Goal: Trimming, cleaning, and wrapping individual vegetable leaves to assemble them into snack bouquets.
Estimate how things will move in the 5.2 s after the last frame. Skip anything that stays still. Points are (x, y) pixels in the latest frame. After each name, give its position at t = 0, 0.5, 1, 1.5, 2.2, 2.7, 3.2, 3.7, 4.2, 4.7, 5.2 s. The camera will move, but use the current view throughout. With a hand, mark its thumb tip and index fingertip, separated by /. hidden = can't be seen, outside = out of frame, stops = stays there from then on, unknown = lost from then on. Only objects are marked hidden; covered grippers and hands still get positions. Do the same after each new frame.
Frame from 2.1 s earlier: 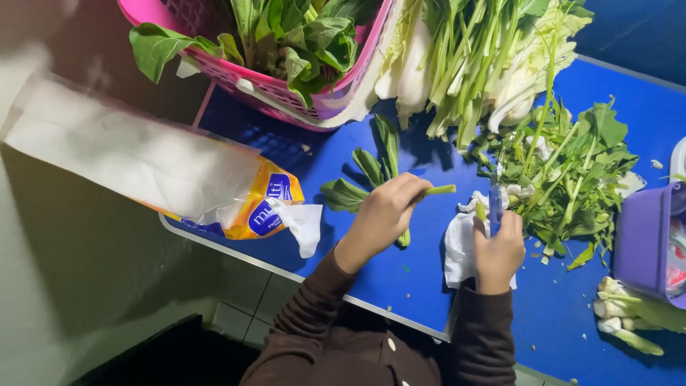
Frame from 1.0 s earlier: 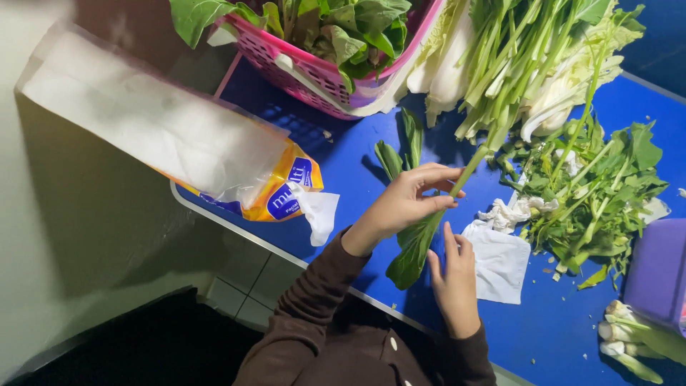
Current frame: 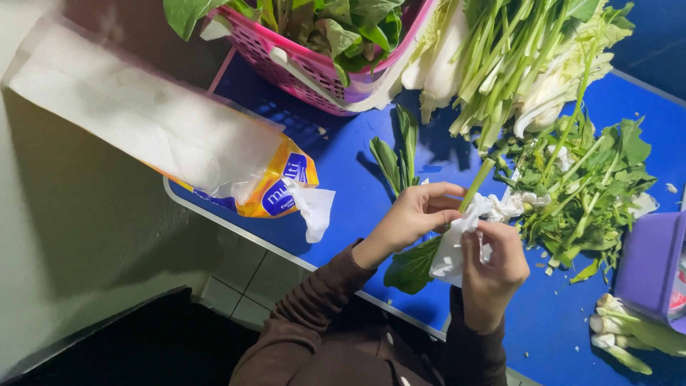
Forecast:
large green leaf with long stalk: (437, 241) (438, 233) (440, 259) (428, 264) (406, 232) (401, 233) (402, 220) (414, 176) (464, 193) (467, 206) (448, 187)
white tissue sheet: (459, 247) (455, 242) (489, 235) (484, 250) (465, 245) (472, 249) (513, 255) (454, 298) (460, 309) (455, 318) (455, 296)
left hand: (464, 215)/(471, 199) (453, 239)/(481, 190) (434, 268)/(471, 235) (441, 262)/(468, 224) (456, 228)/(468, 220) (448, 240)/(458, 240) (445, 225)/(454, 218) (450, 234)/(449, 247) (477, 226)/(473, 214) (462, 221)/(470, 224) (444, 192)/(455, 194)
right hand: (472, 228)/(475, 226) (472, 225)/(474, 227) (503, 219)/(511, 224) (507, 231)/(508, 221) (481, 221)/(484, 223) (496, 225)/(501, 230) (545, 235)/(556, 236) (462, 255)/(464, 259) (471, 273)/(469, 279) (466, 277)/(464, 281) (470, 261)/(469, 267)

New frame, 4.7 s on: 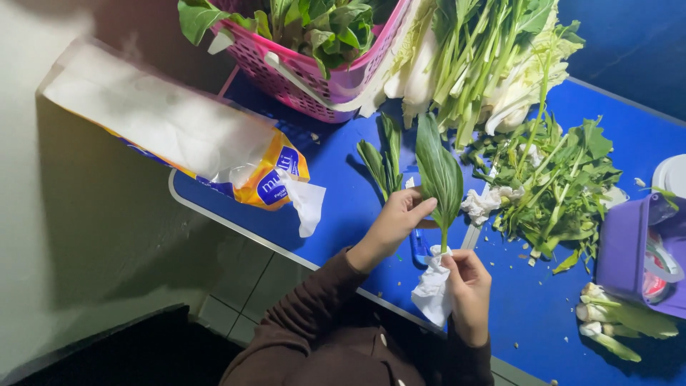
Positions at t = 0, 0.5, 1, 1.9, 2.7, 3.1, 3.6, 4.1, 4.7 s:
large green leaf with long stalk: (443, 190) (425, 175) (490, 39) (469, 44) hidden hidden hidden hidden hidden
leafy green vegetable sprig: (387, 177) (387, 177) (387, 177) (387, 177) (391, 174) (404, 171) (411, 185) (396, 192) (384, 180)
oval green leaf with stalk: hidden hidden hidden hidden hidden (409, 148) (433, 154) (471, 158) (536, 196)
white tissue sheet: (434, 287) (426, 251) (458, 247) (454, 248) (471, 229) stops
left hand: (437, 201)/(445, 204) (419, 176)/(430, 178) (483, 25)/(473, 38) (445, 46)/(444, 14) (387, 215)/(387, 210) (400, 217)/(385, 203) (421, 230)/(416, 224) (420, 217)/(416, 214) (399, 207)/(384, 191)
right hand: (446, 256)/(445, 261) (450, 242)/(449, 249) (490, 248)/(486, 250) (486, 247)/(488, 238) (391, 224)/(403, 200) (405, 227)/(416, 197) (407, 239)/(418, 208) (417, 230)/(434, 213) (460, 231)/(476, 211)

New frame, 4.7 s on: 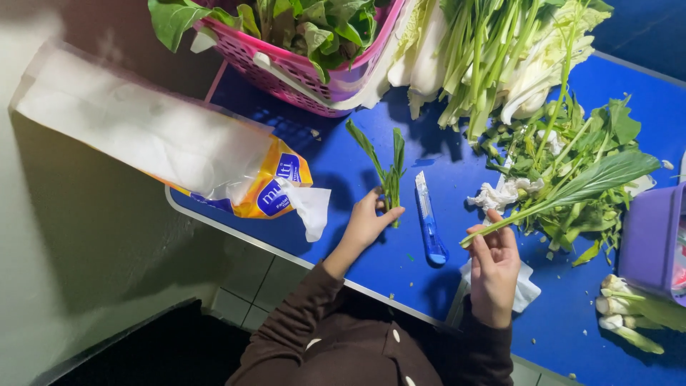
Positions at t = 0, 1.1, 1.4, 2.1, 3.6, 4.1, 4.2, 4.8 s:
oval green leaf with stalk: (560, 197) (463, 184) (454, 178) (454, 174) (428, 151) (420, 150) (422, 152) (403, 160)
white tissue sheet: (514, 284) (514, 284) (503, 273) (444, 256) (429, 268) (434, 279) (435, 276) (428, 273)
left hand: (408, 208)/(391, 191) (443, 228)/(448, 222) (439, 226)/(442, 218) (446, 227)/(445, 220) (438, 209)/(436, 207) (432, 207)/(430, 204) (434, 208)/(430, 207) (432, 213)/(429, 207)
right hand: (475, 236)/(491, 213) (462, 244)/(507, 209) (482, 246)/(491, 231) (446, 237)/(446, 231) (440, 240)/(440, 240) (445, 251)/(445, 251) (447, 246)/(447, 246) (438, 244)/(439, 244)

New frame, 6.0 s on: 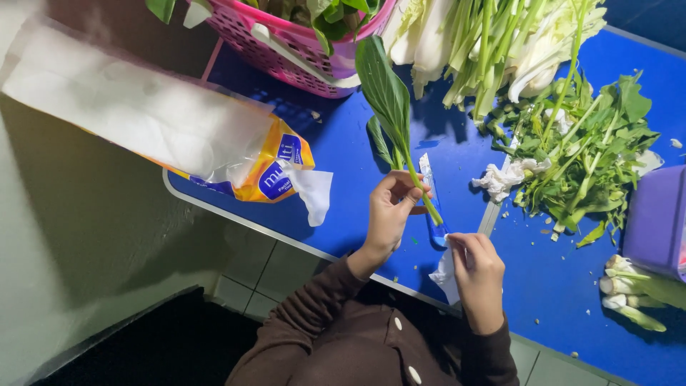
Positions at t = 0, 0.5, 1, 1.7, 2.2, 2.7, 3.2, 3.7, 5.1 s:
oval green leaf with stalk: (398, 131) (395, 143) (401, 136) (395, 133) (382, 158) (392, 160) (416, 150) (470, 204) (460, 213)
blue utility knife: (433, 202) (433, 202) (433, 202) (506, 207) (481, 223) (480, 219) (509, 203) (515, 177) (523, 209)
white tissue sheet: (446, 273) (445, 256) (506, 252) (525, 238) stops
left hand: (424, 186)/(420, 183) (439, 191)/(430, 192) (435, 185)/(429, 179) (437, 171)/(425, 167) (452, 182)/(436, 178) (454, 192)/(440, 184) (465, 217)/(453, 194) (452, 276)/(456, 250) (446, 198)/(438, 210)
right hand: (451, 241)/(448, 239) (448, 225)/(449, 223) (478, 220)/(483, 216) (495, 254)/(501, 230) (470, 262)/(458, 244) (473, 258)/(458, 244) (508, 243)/(492, 226) (483, 209)/(481, 203) (471, 228)/(483, 220)

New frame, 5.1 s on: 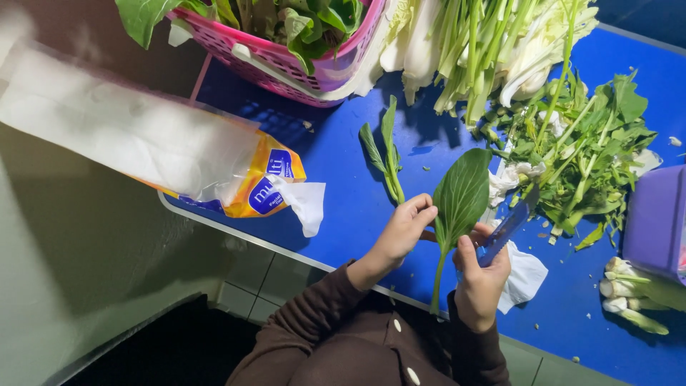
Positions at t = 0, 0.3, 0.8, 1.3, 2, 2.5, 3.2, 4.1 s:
leafy green vegetable sprig: (387, 159) (387, 159) (387, 159) (387, 159) (387, 159) (387, 159) (396, 141) (404, 159)
oval green leaf with stalk: (451, 223) (448, 226) (442, 217) (405, 163) outside (524, 12) stops
blue utility knife: (507, 228) (496, 235) (458, 235) (447, 243) (584, 65) (563, 86) (423, 167) (491, 178)
left hand: (438, 207)/(430, 220) (437, 208)/(434, 213) (420, 208)/(437, 208) (403, 177)/(400, 148) (403, 158)/(408, 155) (391, 151)/(396, 148) (392, 151)/(382, 144) (430, 182)/(429, 169)
right hand: (464, 237)/(476, 228) (457, 242)/(469, 229) (421, 253)/(442, 226) (428, 249)/(429, 239) (565, 54)/(559, 68) (521, 101)/(522, 98) (411, 176)/(414, 174) (459, 172)/(458, 174)

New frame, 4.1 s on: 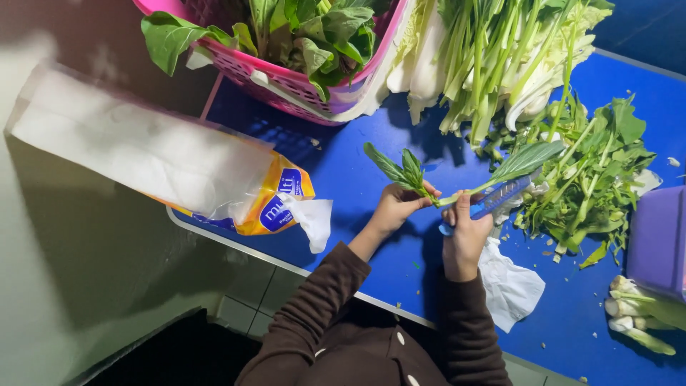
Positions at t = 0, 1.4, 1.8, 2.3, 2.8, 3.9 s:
leafy green vegetable sprig: (412, 179) (398, 168) stops
small narrow green leaf: (502, 175) (458, 189) (402, 189) (396, 204) (403, 205) (401, 193)
blue utility knife: (496, 198) (481, 218) (504, 247) (472, 245) (476, 239) (499, 229)
left hand: (436, 200)/(434, 188) (462, 226)/(462, 220) (434, 204)/(431, 199) (435, 206)/(424, 204) (444, 210)/(433, 207) (443, 202)/(431, 196)
right hand: (464, 191)/(463, 193) (450, 238)/(448, 234) (489, 256)/(485, 238) (474, 264)/(456, 256) (478, 257)/(460, 251) (513, 228)/(490, 212)

